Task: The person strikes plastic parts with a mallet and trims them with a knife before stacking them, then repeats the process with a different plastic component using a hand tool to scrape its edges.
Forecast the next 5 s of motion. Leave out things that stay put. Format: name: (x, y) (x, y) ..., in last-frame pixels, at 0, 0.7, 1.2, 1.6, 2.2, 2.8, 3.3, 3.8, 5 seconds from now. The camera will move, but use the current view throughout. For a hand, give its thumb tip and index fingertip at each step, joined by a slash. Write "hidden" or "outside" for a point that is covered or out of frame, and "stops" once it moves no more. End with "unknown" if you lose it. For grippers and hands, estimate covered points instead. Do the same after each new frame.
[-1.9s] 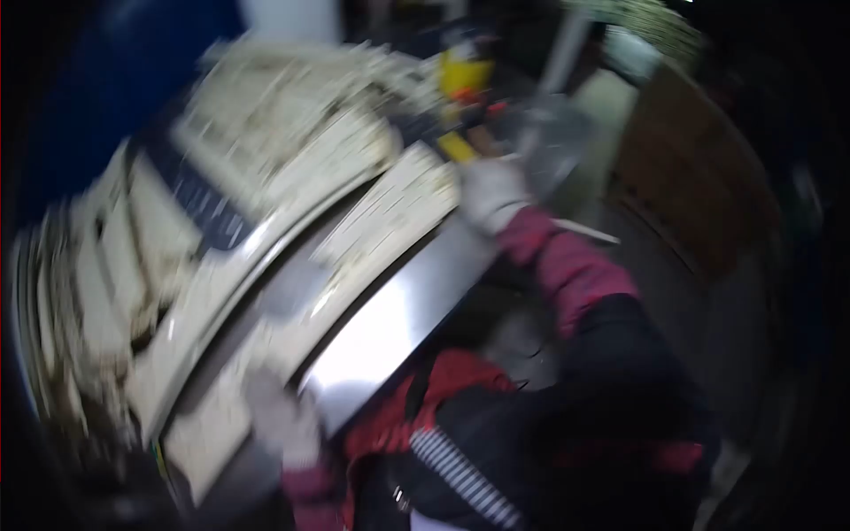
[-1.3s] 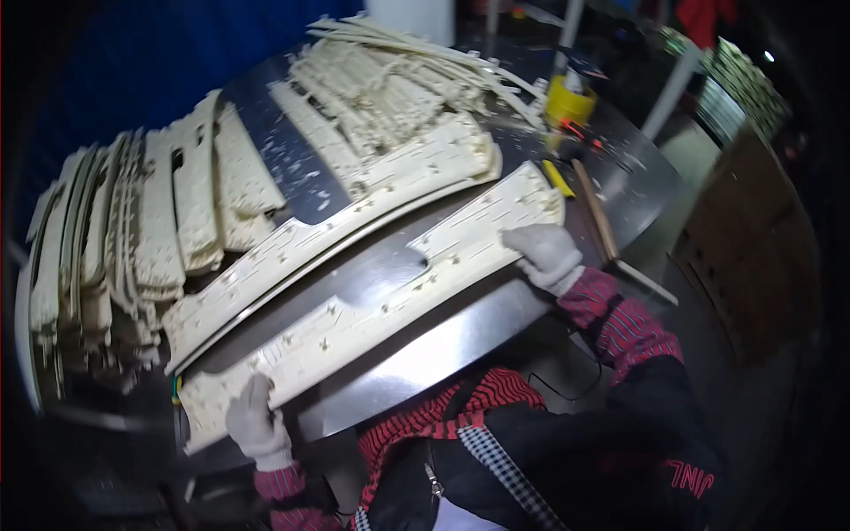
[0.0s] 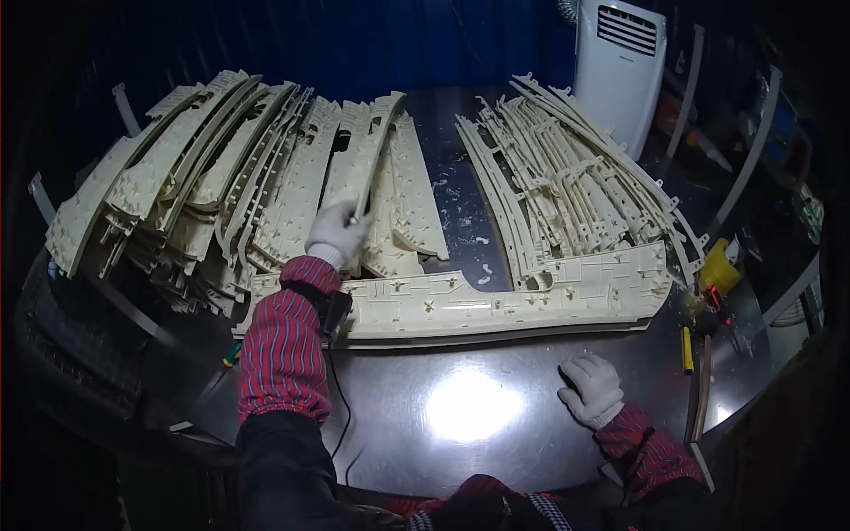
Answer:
cream plastic trim panel: (360, 165) (406, 308) (443, 409) (471, 423) (577, 448) (567, 425) (490, 415) (470, 407) (435, 409)
left hand: (373, 223)/(356, 209) (162, 368)/(169, 352) (218, 412)/(235, 380) (308, 422)/(305, 422) (397, 422)/(381, 389) (450, 444)/(442, 427) (445, 446)/(438, 433) (445, 445)/(440, 437) (332, 423)/(331, 399)
right hand: (564, 394)/(566, 369) (697, 296)/(676, 278) (672, 367)/(660, 362) (653, 394)/(647, 385) (618, 407)/(603, 410) (630, 396)/(620, 404) (568, 212)/(577, 205) (509, 236)/(520, 228) (622, 420)/(610, 401)

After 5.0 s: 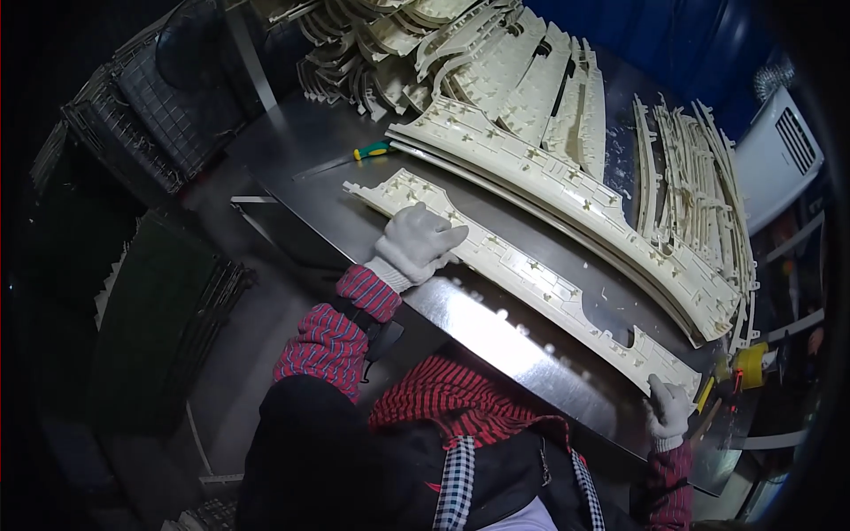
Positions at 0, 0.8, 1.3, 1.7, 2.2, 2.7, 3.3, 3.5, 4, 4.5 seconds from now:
cream plastic trim panel: (545, 292) (555, 310) (546, 314) (546, 311) (555, 308) (531, 266) (525, 263) (533, 268) (569, 303) (569, 303)
wooden-handled rubber mallet: (713, 412) (708, 416) (705, 418) (743, 435) (657, 383) (518, 281) (483, 234) (528, 206) (728, 409) (703, 431)
left hand: (447, 255)/(463, 231) (454, 266)/(464, 245) (478, 285)/(498, 262) (484, 288)/(496, 268) (501, 296)/(516, 270) (575, 326)/(571, 323) (597, 319)/(595, 306) (593, 324)/(588, 316) (514, 324)/(507, 259) (563, 379)/(594, 329)
right hand: (649, 404)/(654, 379) (639, 387)/(641, 365) (684, 435)/(696, 438) (689, 441)/(706, 431) (639, 435)/(662, 410) (587, 303)/(576, 272) (545, 262)/(542, 243) (569, 271)/(574, 237) (700, 433)/(719, 424) (682, 453)/(696, 445)

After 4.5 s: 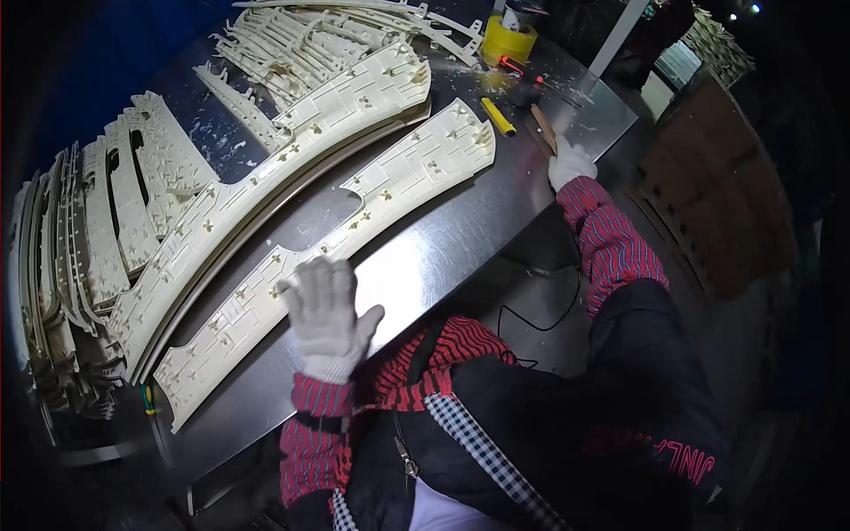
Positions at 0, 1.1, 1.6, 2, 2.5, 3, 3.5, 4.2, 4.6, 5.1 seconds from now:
cream plastic trim panel: (325, 252) (340, 261) (340, 259) (344, 257) (334, 266) (333, 277) (326, 285) (323, 287) (247, 237) (218, 200)
yellow utility knife: (498, 117) (504, 171) (496, 175) (503, 181) (354, 293) (358, 274) (334, 290) (292, 238) (398, 62) (480, 110)
left hand: (378, 307)/(330, 261) (275, 359)/(262, 339) (276, 365)/(264, 343) (276, 363)/(263, 344) (288, 347)/(271, 330) (292, 356)/(273, 349) (295, 356)/(279, 345) (293, 360)/(277, 348) (207, 328)/(187, 312) (187, 277)/(162, 259)
right hand: (557, 158)/(558, 138) (509, 188)/(514, 165) (499, 199)/(506, 177) (504, 199)/(510, 176) (383, 301)/(369, 273) (390, 261)/(359, 232) (361, 277)/(332, 270) (323, 247)/(303, 243) (431, 67)/(410, 40) (480, 117)/(483, 106)

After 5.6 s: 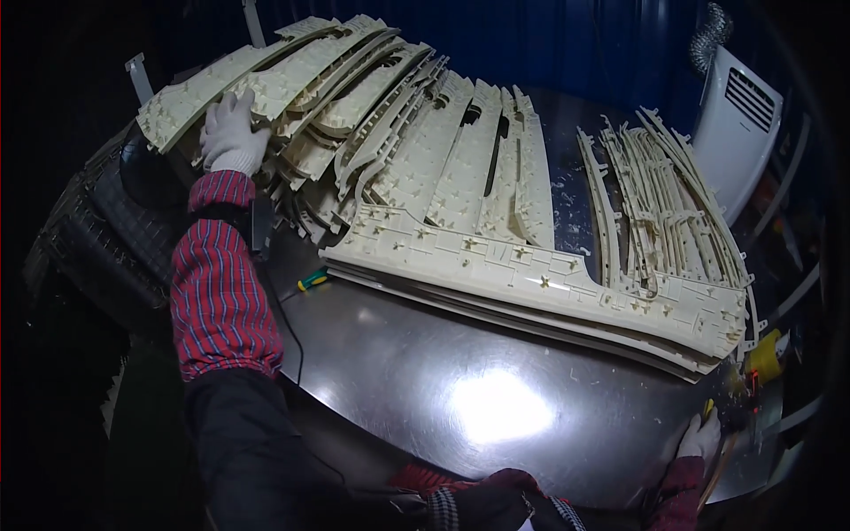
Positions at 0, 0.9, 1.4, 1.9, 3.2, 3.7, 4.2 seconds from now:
cream plastic trim panel: (219, 77) (492, 155) (524, 405) (519, 407) (470, 461) (511, 428) (389, 392)
narrow cream plastic strip with tabs: hidden hidden hidden hidden (699, 186) (737, 170) (564, 196)
left hand: (262, 117)/(241, 90) (182, 254)/(164, 246) (219, 294)/(233, 266) (320, 335)/(322, 323) (299, 351)/(271, 344) (303, 330)/(269, 326) (569, 241)/(562, 195)
right hand: (700, 418)/(717, 409) (766, 317)/(753, 298) (762, 429)/(755, 410) (627, 450)/(631, 445) (741, 252)/(743, 248) (790, 222)/(789, 204) (659, 448)/(683, 409)

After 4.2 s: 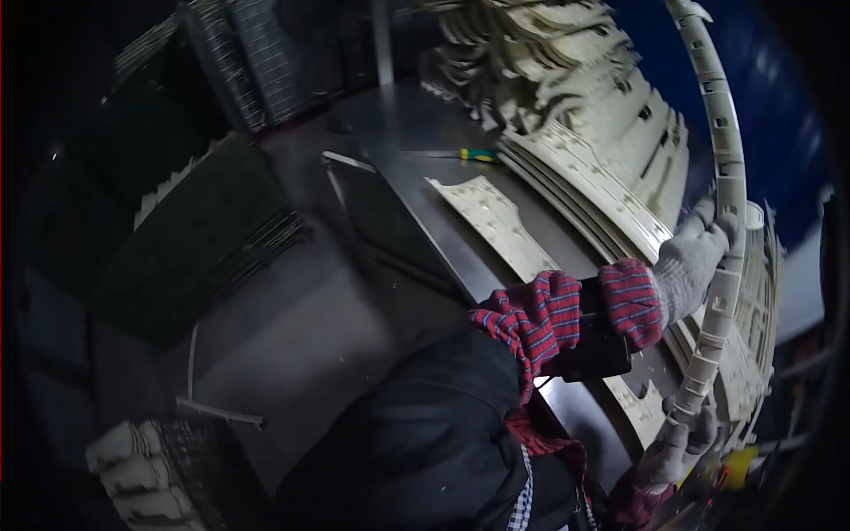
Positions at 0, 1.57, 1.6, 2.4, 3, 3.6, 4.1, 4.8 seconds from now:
cream plastic trim panel: (545, 265) (584, 335) (585, 336) (578, 346) (584, 348) (570, 303) (585, 311) (582, 312)
wooden-handled rubber mallet: (686, 506) (686, 506) (686, 506) (677, 516) (625, 458) (577, 296) (593, 194) (607, 278)
left hand: (731, 220)/(732, 196) (505, 294)/(531, 280) (507, 294)/(532, 278) (528, 302)/(545, 289) (528, 303)/(544, 289) (592, 362)/(585, 360) (598, 367)/(598, 357) (496, 246)/(504, 238)
right hand: (686, 436)/(714, 412) (622, 426)/(627, 399) (622, 423)/(627, 397) (651, 528)/outside (588, 504)/(610, 493) (626, 352)/(626, 327) (609, 280)/(621, 242) (611, 340)/(626, 318)

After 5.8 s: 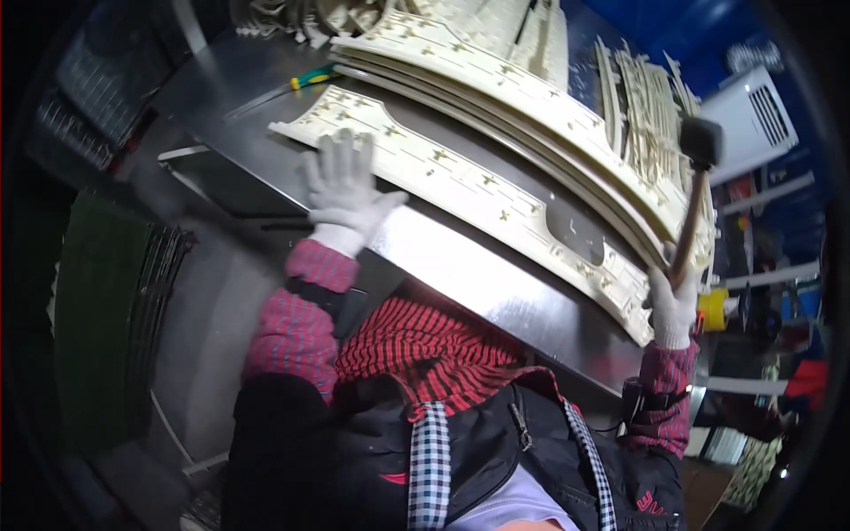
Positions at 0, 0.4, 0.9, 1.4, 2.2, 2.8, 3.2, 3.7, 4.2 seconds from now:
cream plastic trim panel: (505, 216) (505, 216) (505, 216) (490, 222) (484, 215) (507, 228) (505, 228) (521, 235) (569, 126)
wooden-handled rubber mallet: (692, 212) (683, 365) (689, 366) (690, 385) (690, 385) (690, 385) (690, 385) (690, 385) hidden
yellow utility knife: (663, 332) (663, 332) (663, 332) (668, 322) (660, 318) (641, 352) (636, 353) (669, 388) hidden
left hand: (416, 198)/(389, 144) (523, 316)/(537, 253) (436, 240)/(446, 181) (397, 182)/(412, 157) (400, 182)/(411, 163) (424, 209)/(432, 187) (422, 212)/(430, 190) (432, 215)/(450, 183) (497, 98)/(485, 76)
right hand: (652, 272)/(666, 251) (660, 380)/(679, 375) (659, 358)/(673, 355) (665, 328)/(677, 328) (655, 326)/(667, 320) (631, 361)/(637, 355) (625, 359)/(628, 353) (673, 376)/(674, 370) (691, 296)/(707, 288)

